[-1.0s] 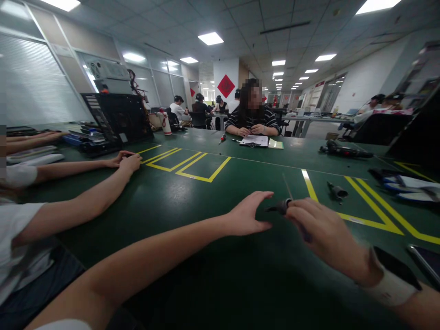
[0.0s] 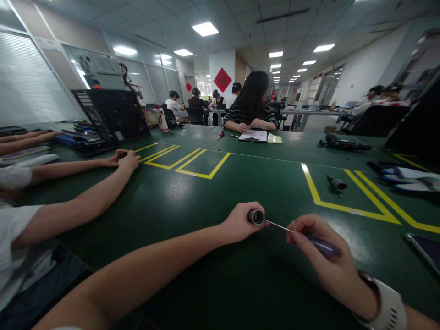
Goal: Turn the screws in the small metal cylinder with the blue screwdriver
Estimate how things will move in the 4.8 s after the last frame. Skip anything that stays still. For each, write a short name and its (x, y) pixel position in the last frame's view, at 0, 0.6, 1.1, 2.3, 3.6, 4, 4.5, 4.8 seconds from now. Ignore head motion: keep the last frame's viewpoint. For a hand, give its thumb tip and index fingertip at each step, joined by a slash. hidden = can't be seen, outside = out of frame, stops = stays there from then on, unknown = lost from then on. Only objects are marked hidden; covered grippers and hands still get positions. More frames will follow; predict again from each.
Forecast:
blue screwdriver: (306, 237) (291, 241) (283, 219) (284, 220) (286, 224) (287, 223) (287, 222) (291, 222)
left hand: (271, 228)/(263, 221) (267, 228)/(260, 224) (265, 226)/(258, 220) (261, 221)/(256, 214) (253, 220)/(257, 219) (247, 217)/(255, 217) stops
right hand: (293, 233)/(291, 238) (281, 239)/(279, 244) (283, 216)/(282, 220) (281, 216)/(279, 222) (277, 220)/(276, 225) (282, 218)/(280, 224) (279, 217)/(279, 223) (282, 218)/(283, 225)

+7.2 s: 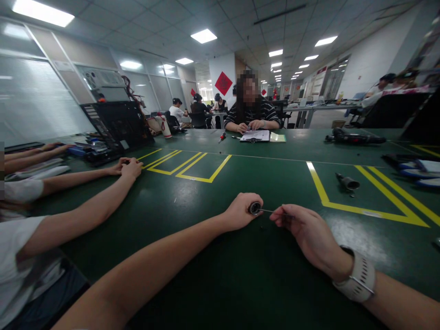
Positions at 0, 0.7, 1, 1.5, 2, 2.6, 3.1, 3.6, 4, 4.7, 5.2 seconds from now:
left hand: (263, 214)/(259, 212) (262, 213)/(259, 212) (262, 213)/(260, 212) (260, 210)/(258, 204) (258, 206)/(259, 201) (256, 208)/(260, 211) stops
right hand: (283, 204)/(276, 214) (284, 204)/(278, 213) (283, 205)/(278, 215) (288, 205)/(285, 213) (278, 213)/(271, 213) (280, 209)/(274, 215) (275, 211)/(270, 218) (281, 206)/(277, 213) (275, 213)/(269, 218) (279, 208)/(274, 214) (278, 210)/(273, 216)

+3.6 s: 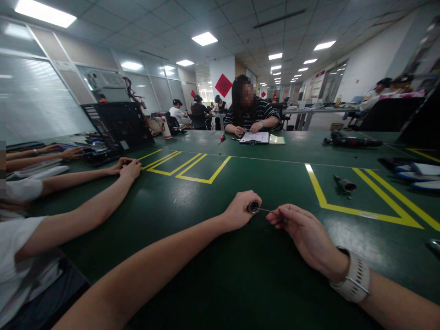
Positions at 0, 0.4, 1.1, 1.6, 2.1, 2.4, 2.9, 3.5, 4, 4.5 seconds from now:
right hand: (280, 207)/(275, 214) (274, 214)/(268, 219) (278, 209)/(273, 216) (277, 211)/(272, 217) (278, 210)/(273, 216) (276, 211)/(270, 216) (279, 210)/(274, 216) (279, 211)/(273, 216) (281, 211)/(276, 217) (281, 212)/(278, 222)

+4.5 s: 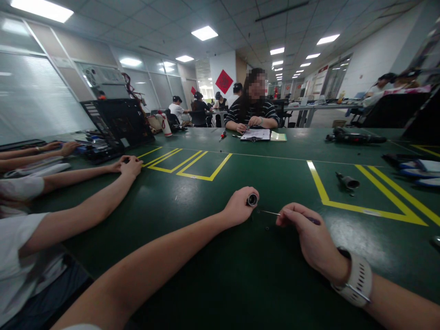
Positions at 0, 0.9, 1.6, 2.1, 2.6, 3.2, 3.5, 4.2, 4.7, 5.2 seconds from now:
small metal cylinder: (252, 200) (255, 204) (243, 189) (238, 187) (238, 186) (240, 189) (241, 191) (249, 202) (252, 206) (250, 207)
blue screwdriver: (289, 216) (290, 216) (271, 216) (268, 243) (261, 221) (297, 214) (295, 214) (285, 235) (283, 234) (280, 233)
left hand: (254, 205)/(257, 201) (259, 212)/(262, 209) (254, 188)/(247, 187) (248, 185)/(242, 182) (248, 186)/(243, 182) (250, 194)/(247, 186) (247, 196)/(246, 184) (252, 213)/(255, 192) (256, 218)/(260, 197) (254, 211)/(259, 200)
right hand: (282, 209)/(280, 219) (282, 210)/(280, 218) (265, 221)/(260, 215) (270, 251)/(256, 250) (262, 226)/(251, 226) (287, 202)/(286, 215) (284, 203)/(284, 219) (274, 236)/(266, 233) (272, 234)/(264, 230) (270, 235)/(264, 234)

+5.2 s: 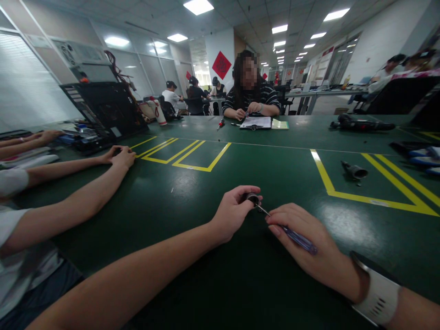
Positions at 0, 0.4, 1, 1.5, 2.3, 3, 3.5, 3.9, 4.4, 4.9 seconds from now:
blue screwdriver: (286, 229) (286, 229) (299, 227) (296, 207) (286, 229) (283, 230) (294, 207) (294, 219) (285, 228) (288, 226)
left hand: (256, 204)/(261, 192) (255, 205)/(261, 190) (254, 202)/(260, 190) (254, 203)/(257, 186) (257, 203)/(257, 190) (255, 199)/(259, 195) (253, 201)/(250, 188) (255, 201)/(250, 188) (256, 203)/(254, 190) (257, 205)/(257, 191)
right hand: (274, 230)/(268, 230) (274, 231)/(269, 231) (285, 222)/(276, 225) (288, 199)/(285, 210) (275, 230)/(266, 224) (273, 231)/(265, 229) (283, 200)/(280, 210) (280, 213)/(282, 226) (275, 230)/(268, 228) (278, 225)/(270, 227)

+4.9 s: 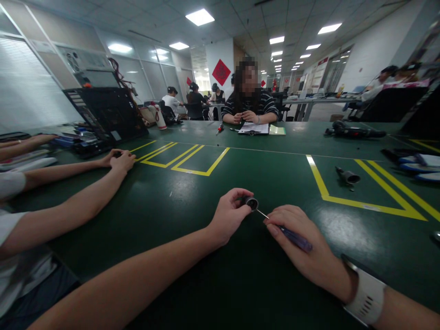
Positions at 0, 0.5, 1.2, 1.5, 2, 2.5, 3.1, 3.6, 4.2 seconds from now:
blue screwdriver: (283, 229) (278, 231) (279, 232) (280, 232) (284, 233) (280, 233) (280, 233) (278, 236) (275, 240)
right hand: (273, 228)/(265, 229) (269, 230)/(257, 227) (269, 231)/(258, 226) (270, 231)/(261, 226) (272, 235)/(263, 227) (268, 235)/(260, 226) (269, 235)/(259, 226) (269, 237)/(257, 230) (269, 238)/(253, 230)

